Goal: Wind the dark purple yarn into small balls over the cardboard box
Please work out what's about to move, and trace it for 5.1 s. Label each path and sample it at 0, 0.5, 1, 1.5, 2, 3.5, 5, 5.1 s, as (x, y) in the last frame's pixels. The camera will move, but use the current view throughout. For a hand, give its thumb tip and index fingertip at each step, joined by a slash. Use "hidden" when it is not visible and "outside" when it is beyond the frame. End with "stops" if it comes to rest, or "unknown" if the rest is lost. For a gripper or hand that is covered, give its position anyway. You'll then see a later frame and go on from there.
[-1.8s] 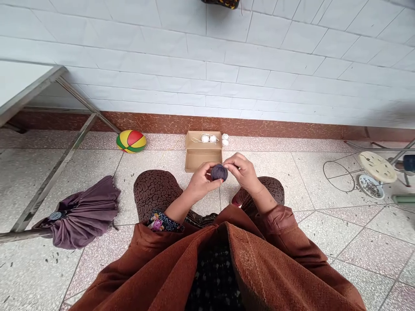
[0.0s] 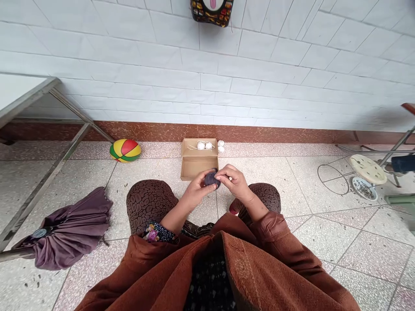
large dark purple yarn ball: (212, 180) (213, 183) (206, 177) (212, 180) (214, 183) (215, 184) (214, 141) (212, 138)
left hand: (217, 185)/(214, 172) (209, 180)/(219, 170) (212, 182)/(205, 170) (215, 187)/(213, 173) (217, 189)/(216, 176) (217, 191)/(215, 168) (218, 148)/(218, 135) (217, 145)/(217, 133)
right hand: (215, 177)/(214, 180) (218, 183)/(216, 185) (214, 191)/(211, 192) (217, 180)/(216, 185) (216, 178)/(215, 181) (215, 176)/(216, 181) (215, 153)/(216, 158) (214, 153)/(214, 157)

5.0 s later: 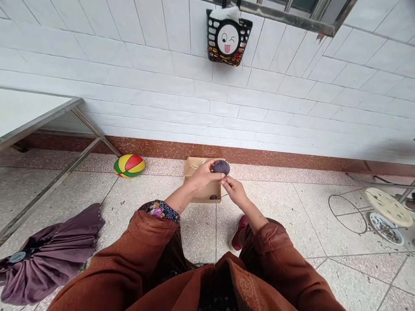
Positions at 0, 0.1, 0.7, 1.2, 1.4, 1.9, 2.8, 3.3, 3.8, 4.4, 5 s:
large dark purple yarn ball: (221, 168) (219, 165) (226, 171) (231, 173) (231, 172) (223, 166) (226, 176) (219, 167) (220, 170) (213, 167) (216, 167)
left hand: (225, 177)/(225, 162) (224, 173)/(224, 160) (225, 174)/(227, 158) (229, 175)/(236, 162) (230, 171)/(235, 161) (224, 168)/(225, 161) (227, 177)/(230, 164) (221, 169)/(220, 161) (223, 174)/(220, 163) (217, 170)/(215, 161) (217, 170)/(217, 163)
right hand: (221, 181)/(221, 185) (220, 181)/(219, 185) (228, 162)/(228, 167) (232, 163)/(232, 169) (230, 166)/(228, 169) (222, 180)/(220, 181) (227, 165)/(229, 171) (224, 172)/(222, 175) (224, 170)/(223, 175) (215, 183)/(217, 188) (215, 179)/(216, 184)

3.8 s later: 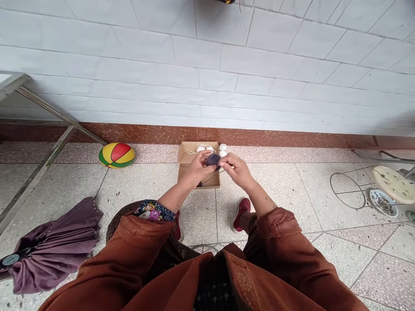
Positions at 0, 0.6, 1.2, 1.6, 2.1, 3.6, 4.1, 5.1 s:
large dark purple yarn ball: (213, 162) (205, 158) (208, 159) (215, 169) (210, 160) (205, 162) (210, 161) (210, 164)
left hand: (218, 167)/(213, 152) (210, 163)/(208, 151) (209, 163)/(210, 154) (216, 175)/(218, 159) (215, 168)/(212, 152) (209, 170)/(210, 155) (208, 165)/(212, 155) (209, 166)/(213, 155)
right hand: (217, 164)/(217, 168) (207, 179)/(211, 183) (208, 172)/(210, 177) (219, 158)/(220, 164) (214, 171)/(218, 177) (212, 166)/(212, 170) (212, 165)/(214, 172) (215, 162)/(216, 168)

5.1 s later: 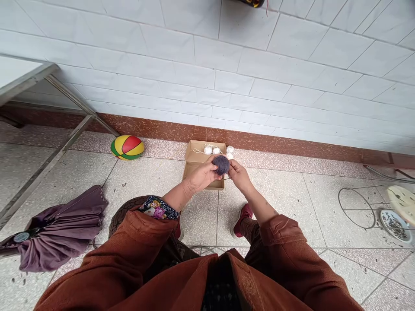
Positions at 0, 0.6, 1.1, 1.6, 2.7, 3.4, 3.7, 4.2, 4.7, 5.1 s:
large dark purple yarn ball: (220, 165) (223, 172) (217, 160) (226, 172) (218, 158) (218, 159) (215, 160) (228, 164) (218, 161) (229, 171)
left hand: (219, 167)/(223, 157) (224, 179)/(227, 157) (220, 165)/(220, 155) (224, 177)/(230, 159) (222, 163)/(220, 153) (220, 162)/(220, 156) (220, 165)/(219, 154) (225, 168)/(230, 160) (221, 164)/(219, 156) (226, 173)/(232, 161)
right hand: (224, 164)/(224, 169) (230, 158)/(230, 163) (219, 173)/(222, 179) (226, 161)/(228, 168) (219, 173)/(220, 178) (220, 171)/(222, 176) (225, 169)/(225, 173) (229, 163)/(229, 168) (225, 169)/(228, 174) (232, 159)/(233, 167)

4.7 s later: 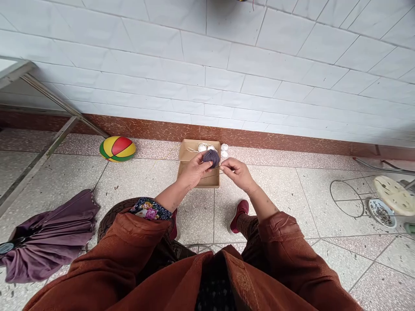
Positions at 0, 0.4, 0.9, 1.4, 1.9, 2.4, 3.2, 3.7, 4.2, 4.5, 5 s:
large dark purple yarn ball: (211, 159) (222, 169) (213, 159) (209, 158) (216, 163) (219, 174) (213, 164) (218, 169) (214, 170) (218, 169) (215, 172)
left hand: (214, 162)/(212, 154) (218, 171)/(225, 159) (216, 160)/(215, 156) (212, 162)/(211, 149) (217, 167)/(218, 157) (220, 179)/(224, 169) (214, 169)/(215, 160) (218, 176)/(218, 157) (216, 177)/(215, 166) (217, 173)/(218, 157) (218, 182)/(219, 158)
right hand: (218, 167)/(221, 171) (224, 157)/(226, 165) (215, 171)/(218, 176) (220, 168)/(222, 172) (226, 162)/(225, 164) (223, 164)/(220, 165) (214, 178)/(215, 181) (218, 164)/(217, 169) (219, 168)/(218, 171) (217, 165)/(217, 171) (220, 165)/(219, 168)

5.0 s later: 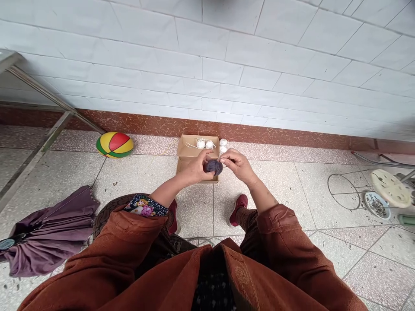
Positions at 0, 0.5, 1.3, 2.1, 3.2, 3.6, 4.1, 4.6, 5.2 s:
large dark purple yarn ball: (213, 167) (201, 149) (207, 156) (215, 169) (216, 165) (210, 162) (212, 160) (215, 175) (206, 160)
left hand: (216, 177)/(217, 153) (199, 149)/(201, 147) (202, 156)/(213, 148) (215, 173)/(220, 157) (212, 166)/(219, 156) (213, 166)/(213, 158) (209, 165)/(215, 153) (212, 179)/(219, 160) (207, 168)/(211, 151)
right hand: (217, 159)/(217, 163) (208, 171)/(208, 172) (212, 165)/(211, 170) (222, 161)/(216, 164) (218, 162)/(217, 166) (214, 171)/(213, 175) (215, 163)/(216, 169) (215, 161)/(215, 165) (210, 170)/(211, 174)

